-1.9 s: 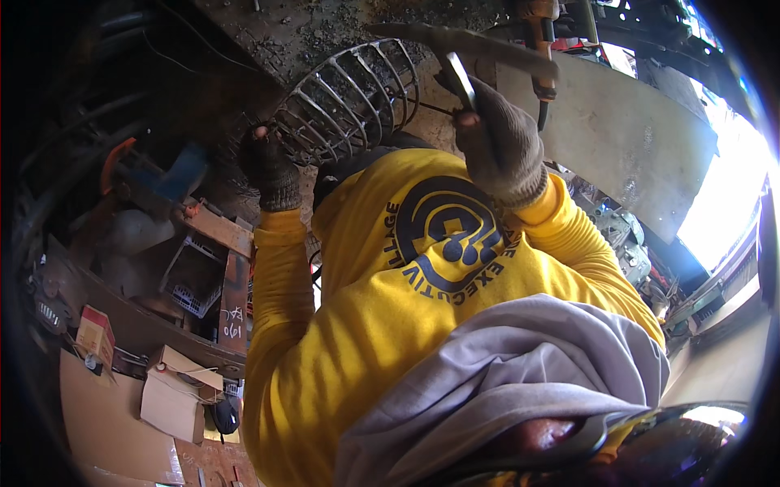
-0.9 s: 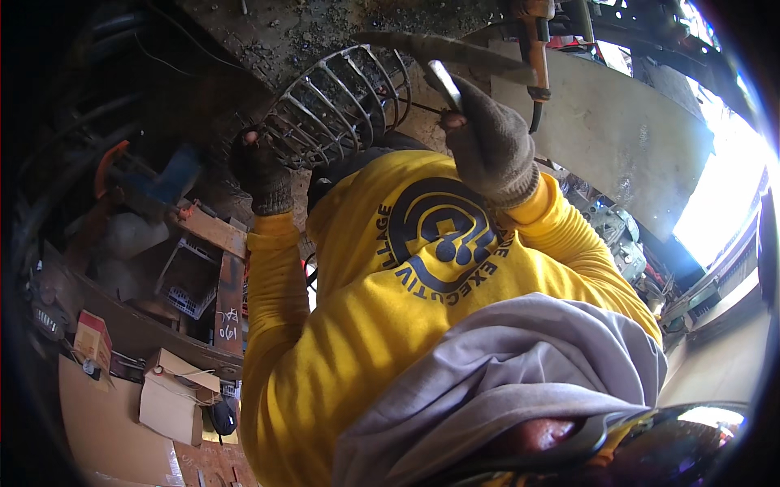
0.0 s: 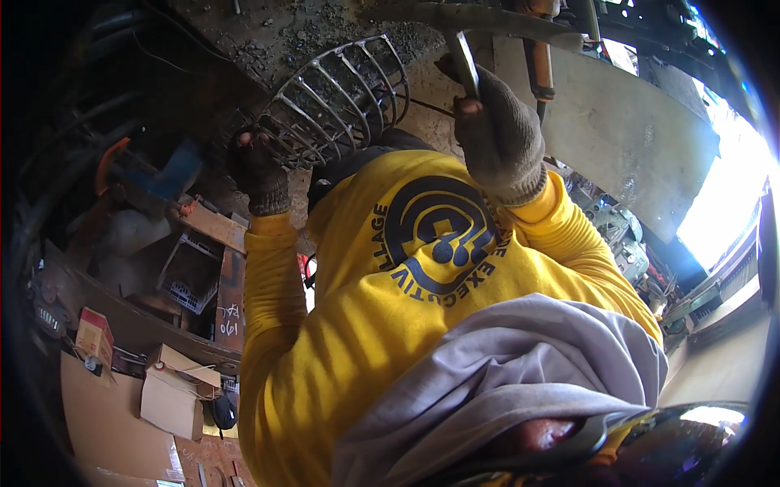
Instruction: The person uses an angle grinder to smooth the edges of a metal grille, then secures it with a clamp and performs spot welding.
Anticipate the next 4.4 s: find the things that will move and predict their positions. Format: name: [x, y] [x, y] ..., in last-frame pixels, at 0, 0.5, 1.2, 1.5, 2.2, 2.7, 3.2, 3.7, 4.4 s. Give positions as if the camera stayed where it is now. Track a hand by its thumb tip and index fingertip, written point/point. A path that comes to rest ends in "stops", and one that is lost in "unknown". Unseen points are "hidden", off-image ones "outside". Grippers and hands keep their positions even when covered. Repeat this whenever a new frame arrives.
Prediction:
T-shaped metal chipping hammer: [459, 51] [417, 60] [435, 64] [409, 70] [428, 69] [433, 69] [418, 71] [450, 74] [417, 73]
left hand: [253, 131]/[258, 132] [247, 133]/[259, 130] [250, 140]/[247, 134] [244, 138]/[245, 127] [253, 137]/[237, 130] [246, 150]/[233, 134] [254, 146]/[249, 133] [258, 144]/[251, 136] [262, 132]/[258, 129]
right hand: [453, 107]/[454, 70] [442, 105]/[437, 73] [444, 109]/[441, 74] [437, 112]/[434, 77] [439, 112]/[439, 75] [444, 112]/[444, 71] [438, 112]/[436, 74] [448, 110]/[450, 67] [433, 117]/[429, 92]

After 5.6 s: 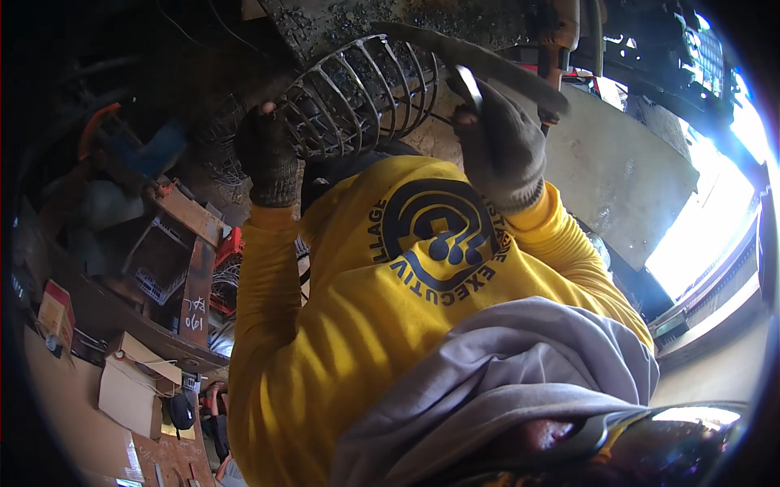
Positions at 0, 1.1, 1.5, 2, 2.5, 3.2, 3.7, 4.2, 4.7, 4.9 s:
T-shaped metal chipping hammer: [466, 78] [449, 97] [422, 75] [481, 77] [435, 73] [445, 70] [465, 85] [455, 103] [420, 102] [473, 107]
left hand: [276, 107]/[272, 105] [273, 104]/[274, 108] [274, 102]/[279, 110] [271, 102]/[279, 107] [262, 104]/[274, 105] [259, 103]/[271, 103] [269, 115]/[278, 102] [260, 120]/[278, 109] [264, 112]/[281, 110] [270, 107]/[284, 107]
right hand: [456, 109]/[459, 80] [445, 119]/[447, 86] [446, 117]/[448, 86] [469, 115]/[471, 81] [460, 113]/[463, 82] [462, 112]/[463, 82] [463, 128]/[453, 111] [457, 134]/[456, 103] [444, 131]/[438, 99] [455, 131]/[451, 96]

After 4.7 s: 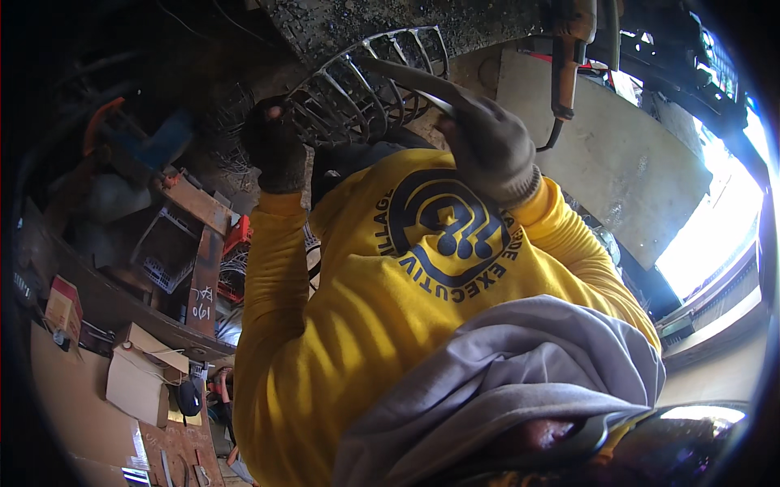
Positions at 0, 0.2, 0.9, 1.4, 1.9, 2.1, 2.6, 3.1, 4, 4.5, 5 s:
curved metal wire grille: [363, 85] [366, 86] [370, 86] [370, 86] [370, 87] [370, 87] [368, 88] [335, 109] [310, 79] [318, 82] [312, 75]
T-shaped metal chipping hammer: [427, 94] [483, 100] [483, 107] [436, 84] [476, 111] [463, 82] [469, 65] [515, 22] [504, 55] [507, 48] [507, 48]
left hand: [267, 104]/[285, 102] [272, 100]/[288, 99] [279, 97]/[287, 99] [272, 101]/[288, 99] [276, 97]/[285, 98] [273, 97]/[288, 101] [274, 98]/[283, 99] [247, 104]/[234, 112] [218, 63]/[217, 71] [210, 69]/[217, 70] [211, 77]/[206, 69]
right hand: [452, 124]/[446, 91] [463, 125]/[460, 88] [464, 125]/[462, 87] [463, 121]/[459, 89] [460, 121]/[457, 87] [464, 113]/[464, 79] [474, 107]/[471, 75] [504, 43]/[502, 33] [500, 96]/[526, 62] [546, 112]/[581, 81] [554, 116]/[578, 97]

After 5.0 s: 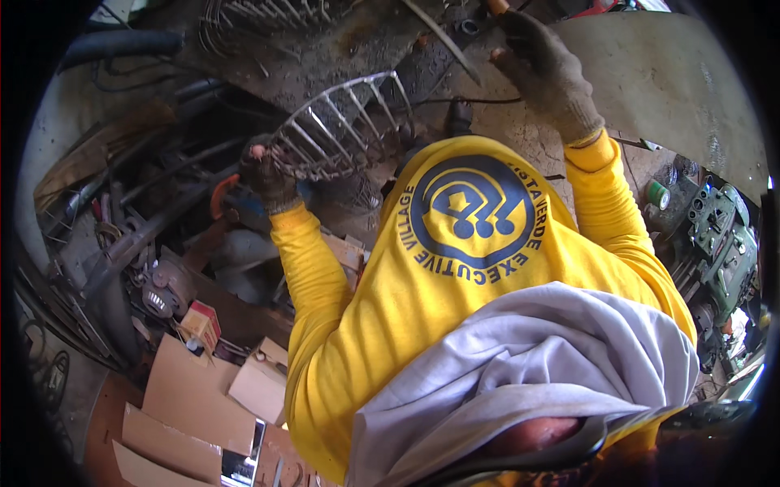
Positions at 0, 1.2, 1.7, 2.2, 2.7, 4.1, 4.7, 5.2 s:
curved metal wire grille: [341, 127] [323, 120] [336, 138] [296, 126] [285, 41] [270, 45] [270, 45] [293, 35]
welding electrode holder with cable: hidden hidden hidden hidden hidden [698, 229] [690, 241] [654, 142]
left hand: [270, 154]/[268, 150] [255, 134]/[267, 147] [264, 149]/[277, 162] [191, 130]/[222, 147] outside unknown
right hand: [502, 52]/[512, 18] outside unknown

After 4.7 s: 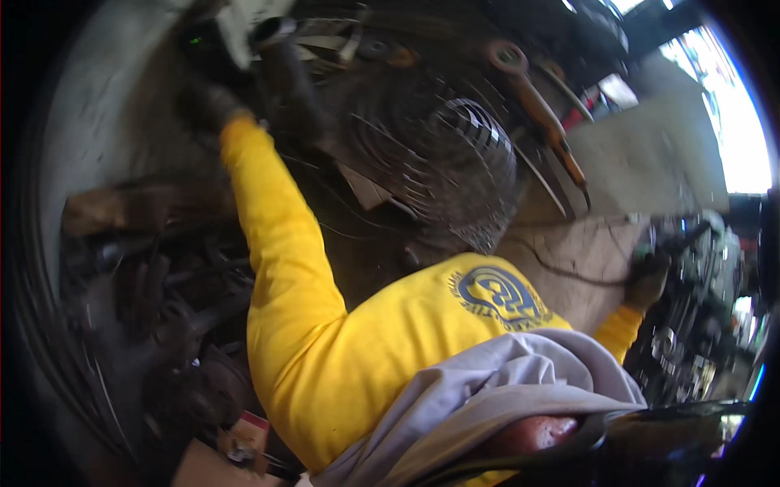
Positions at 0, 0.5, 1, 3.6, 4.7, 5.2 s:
curved metal wire grille: [453, 158] [463, 156] [425, 191] [430, 227] [436, 236] [433, 241]
welding electrode holder with cable: [676, 247] [649, 209] [590, 198] [537, 187] [518, 215] [519, 217]
left hand: [216, 64]/[209, 68] [435, 118]/[413, 116] [361, 174]/[353, 160] [381, 230]/[382, 213] [384, 230]/[379, 219] [374, 230]/[371, 224]
right hand: [668, 263]/[658, 258] [623, 224]/[625, 213] [584, 231]/[576, 219] [533, 214]/[530, 209] [517, 250]/[518, 225] [520, 252]/[519, 227]

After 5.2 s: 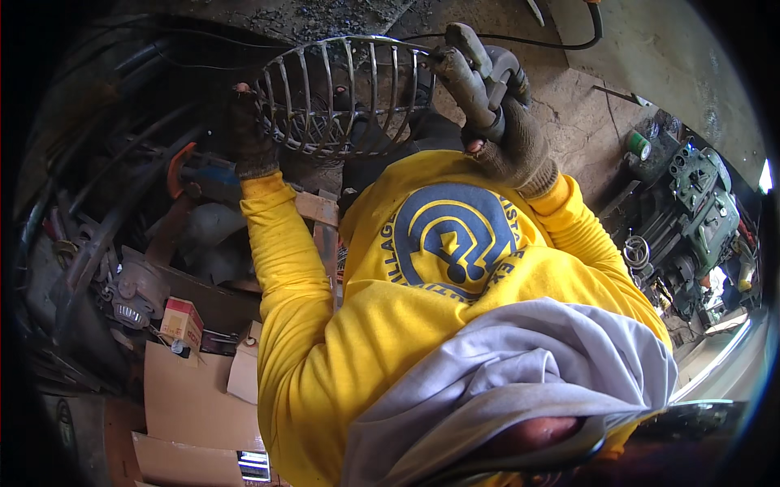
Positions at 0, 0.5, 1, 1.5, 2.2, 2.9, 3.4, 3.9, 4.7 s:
welding electrode holder with cable: [475, 84] [475, 83] [477, 86] [474, 84] [488, 73] [469, 77] [472, 76] [473, 74] [476, 71]
left hand: [248, 98]/[246, 89] [248, 94]/[252, 86] [255, 107]/[247, 86] [246, 108]/[246, 89] [264, 112]/[252, 89] [242, 106]/[247, 86] [264, 111]/[251, 96] [250, 110]/[240, 89] [264, 98]/[250, 84]
right hand: [465, 150]/[475, 101] [465, 150]/[477, 102] [466, 151]/[477, 103] [466, 149]/[475, 103] [469, 137]/[479, 89] [465, 142]/[477, 93] [471, 135]/[479, 98] [480, 135]/[484, 92] [471, 138]/[484, 90]

